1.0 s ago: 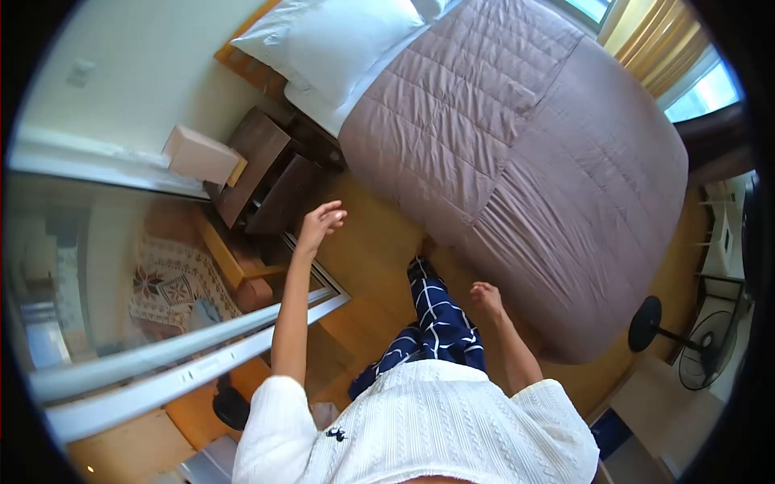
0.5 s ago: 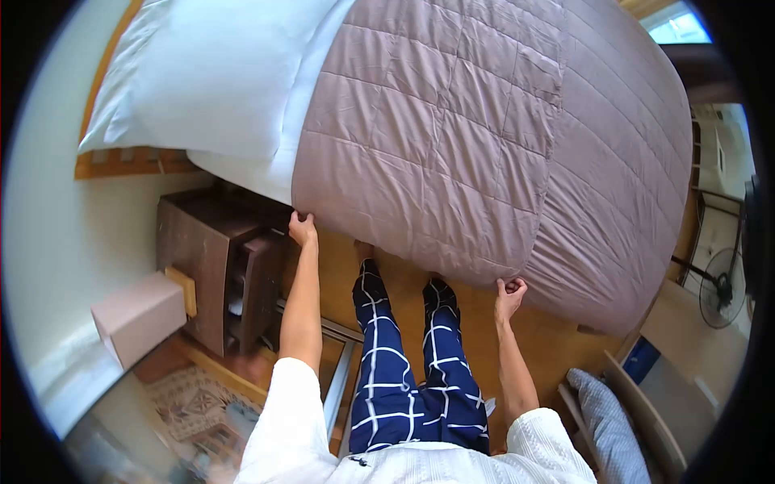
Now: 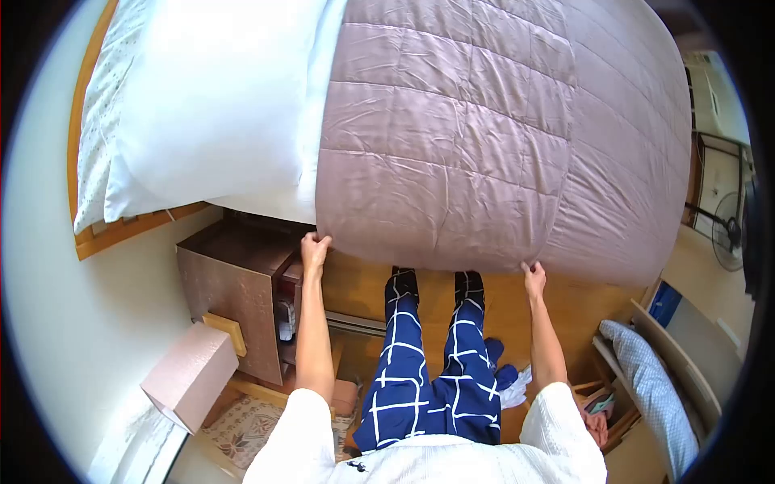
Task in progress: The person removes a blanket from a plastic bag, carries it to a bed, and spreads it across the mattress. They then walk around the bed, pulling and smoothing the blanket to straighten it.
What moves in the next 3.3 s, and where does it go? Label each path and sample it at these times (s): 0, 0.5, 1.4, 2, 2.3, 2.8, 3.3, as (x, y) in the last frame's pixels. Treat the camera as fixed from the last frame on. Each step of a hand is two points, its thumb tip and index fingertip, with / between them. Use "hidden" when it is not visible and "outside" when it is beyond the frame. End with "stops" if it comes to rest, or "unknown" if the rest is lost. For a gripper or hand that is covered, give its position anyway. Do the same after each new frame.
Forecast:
mauve quilted blanket: (496, 139) (534, 165) (588, 176) (434, 450) stops
left hand: (323, 239)/(319, 238) (306, 228)/(303, 225) (437, 262)/(418, 262) (534, 331)/(528, 332) (585, 374)/(580, 373) (587, 413)/(586, 408) (547, 440)/(547, 435)
right hand: (522, 262)/(527, 264) (516, 272)/(522, 268) (514, 266)/(507, 256) (428, 419)/(427, 417) (454, 429)/(453, 425) (484, 445)/(483, 442) (415, 453)/(415, 449)

